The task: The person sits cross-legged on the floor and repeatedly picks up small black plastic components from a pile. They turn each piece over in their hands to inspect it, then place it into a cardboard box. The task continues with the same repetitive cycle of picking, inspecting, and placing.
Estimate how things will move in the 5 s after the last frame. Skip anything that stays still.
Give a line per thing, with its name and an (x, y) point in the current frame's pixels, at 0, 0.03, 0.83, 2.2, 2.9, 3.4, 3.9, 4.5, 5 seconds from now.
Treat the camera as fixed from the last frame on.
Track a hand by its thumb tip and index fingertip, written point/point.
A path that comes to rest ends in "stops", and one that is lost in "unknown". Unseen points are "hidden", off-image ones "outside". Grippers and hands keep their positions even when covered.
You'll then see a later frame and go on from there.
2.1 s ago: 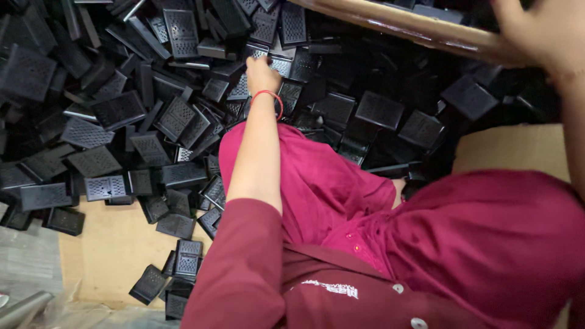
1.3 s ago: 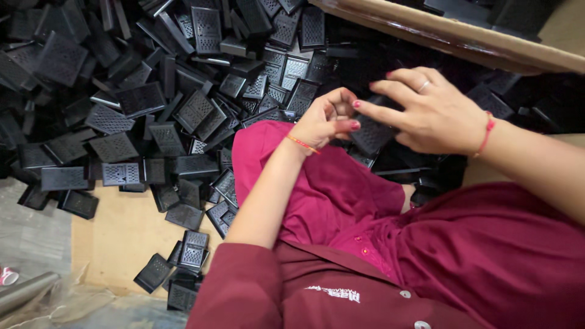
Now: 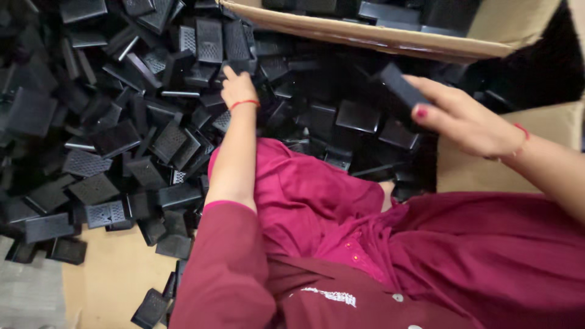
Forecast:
black perforated plastic case half: (402, 96) (405, 92) (391, 76) (396, 86) (357, 112) hidden hidden hidden hidden
black perforated plastic cover: (239, 69) (239, 69) (368, 83) (387, 92) (354, 125) hidden hidden hidden hidden
black perforated plastic case half: hidden hidden hidden hidden hidden hidden (293, 105) (364, 105) (391, 101)
left hand: (247, 74)/(246, 72) (252, 75)/(250, 72) (331, 77)/(350, 39) (385, 90)/(366, 50) (321, 115)/(323, 101) (238, 74)/(245, 77) (301, 120)/(298, 99) (354, 130)/(352, 119) (286, 120)/(280, 111)
right hand: (415, 112)/(393, 79) (417, 101)/(393, 76) (389, 105)/(406, 44) (413, 107)/(400, 66) (378, 137)/(373, 100) unknown

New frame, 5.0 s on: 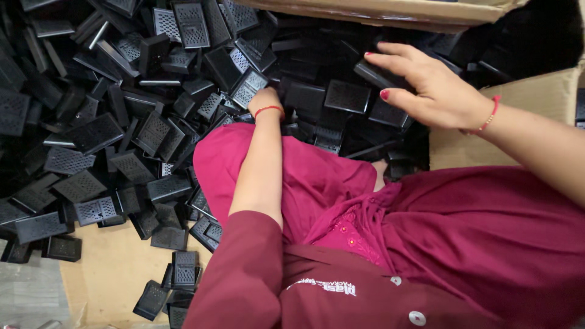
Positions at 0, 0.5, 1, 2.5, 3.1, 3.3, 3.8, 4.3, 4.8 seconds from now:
black perforated plastic case half: (382, 79) (383, 80) (393, 66) (343, 83) (344, 84) (348, 109) hidden hidden hidden
black perforated plastic cover: hidden (329, 74) (342, 83) (339, 101) (339, 99) (346, 119) hidden hidden hidden
black perforated plastic case half: hidden hidden hidden hidden hidden hidden hidden (289, 90) (339, 86)
left hand: (277, 104)/(271, 94) (311, 83)/(312, 55) (317, 85)/(325, 37) (309, 96)/(336, 47) (313, 96)/(334, 54) (301, 117)/(318, 84) (249, 58)/(254, 57) (293, 99)/(293, 85) (330, 91)/(328, 89)
right hand: (389, 97)/(370, 55) (385, 76)/(361, 48) (398, 91)/(382, 38) (376, 125)/(373, 72) (373, 121)/(357, 95) (368, 136)/(353, 96) (468, 16)/(470, 17) (436, 12)/(463, 2) (365, 127)/(363, 41)

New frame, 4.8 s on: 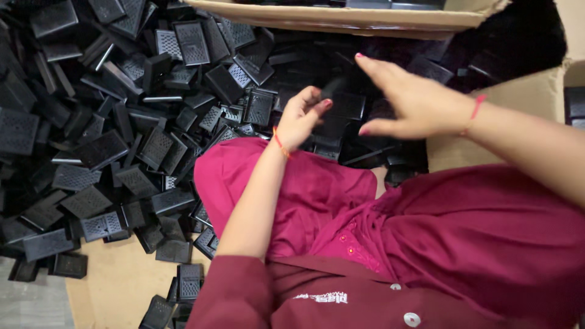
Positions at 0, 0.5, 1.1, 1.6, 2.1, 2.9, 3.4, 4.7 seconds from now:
black perforated plastic case half: (336, 95) (389, 93) (385, 84) (372, 61) (371, 73) (363, 76) (360, 81) hidden
black perforated plastic cover: hidden (285, 63) (323, 81) (353, 55) (339, 64) (351, 81) (353, 88) hidden
left hand: (328, 101)/(326, 99) (295, 79)/(299, 60) (307, 84)/(302, 66) (349, 77)/(350, 45) (350, 96)/(314, 44) (348, 96)/(326, 43) (341, 85)/(322, 43) (289, 96)/(288, 86)
right hand: (363, 133)/(356, 52) (392, 131)/(390, 43) (398, 85)/(372, 61) (380, 88)/(382, 17) (383, 108)/(370, 38) (387, 106)/(368, 56) (372, 126)/(367, 59) (426, 19)/(441, 35)

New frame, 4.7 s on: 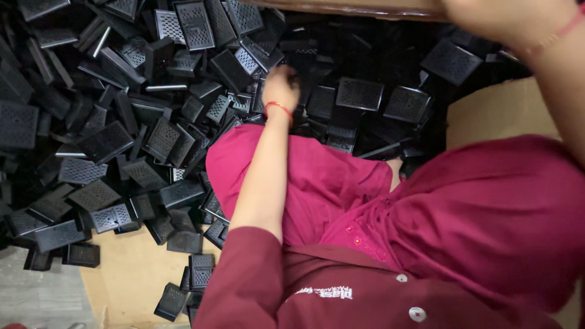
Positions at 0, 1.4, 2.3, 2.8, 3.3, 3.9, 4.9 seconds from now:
black perforated plastic case half: (292, 80) (415, 105) (380, 44) (394, 56) (388, 55) (380, 63) (382, 72)
black perforated plastic cover: hidden (298, 56) (343, 40) (365, 53) (366, 55) (364, 63) (365, 72)
left hand: (296, 78)/(294, 67) (317, 86)/(307, 54) (321, 21)/(321, 4) (381, 91)/outside (385, 105)/(358, 13) (389, 113)/(359, 20) (390, 112)/(360, 37)
right hand: outside/(466, 14) (415, 136)/(392, 87) (388, 52)/(364, 19) (407, 82)/(398, 21) (403, 90)/(383, 50) (402, 95)/(381, 61) (409, 101)/(383, 71)

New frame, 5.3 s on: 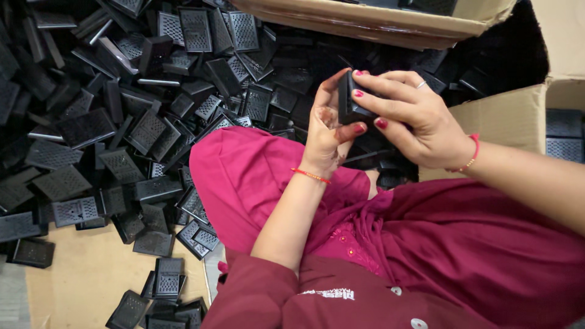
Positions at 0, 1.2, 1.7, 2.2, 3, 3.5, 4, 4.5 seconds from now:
black perforated plastic case half: (360, 99) (362, 116) (339, 100) (344, 105) (337, 113) hidden hidden hidden
black perforated plastic cover: (346, 99) (350, 116) (336, 111) (340, 113) (336, 120) hidden hidden hidden
left hand: (366, 131)/(347, 75) (357, 140)/(351, 92) (299, 105)/(319, 76) (315, 106)/(336, 87) (300, 128)/(306, 110) (266, 92)/(262, 86) (292, 110)/(299, 81) (303, 107)/(289, 78)
right hand: (382, 121)/(358, 98) (377, 140)/(353, 107) (371, 124)/(364, 92) (363, 127)/(355, 101) (366, 127)/(354, 102) unknown

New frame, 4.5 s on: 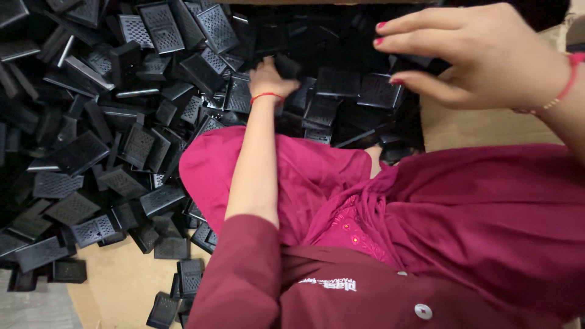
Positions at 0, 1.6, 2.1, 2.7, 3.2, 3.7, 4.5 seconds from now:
black perforated plastic cover: hidden (269, 76) (267, 76) (275, 58) (320, 65) (308, 40) (342, 38)
black perforated plastic case half: hidden hidden hidden outside (362, 36) (364, 36) (354, 34)
left hand: (298, 81)/(278, 53) (294, 103)/(288, 76) (316, 112)/(297, 72) (256, 51)/(253, 44) (288, 30)/(312, 3) (359, 69)/(320, 12) (366, 66)/outside
right hand: (399, 81)/(384, 44) (425, 23)/(437, 8) unknown

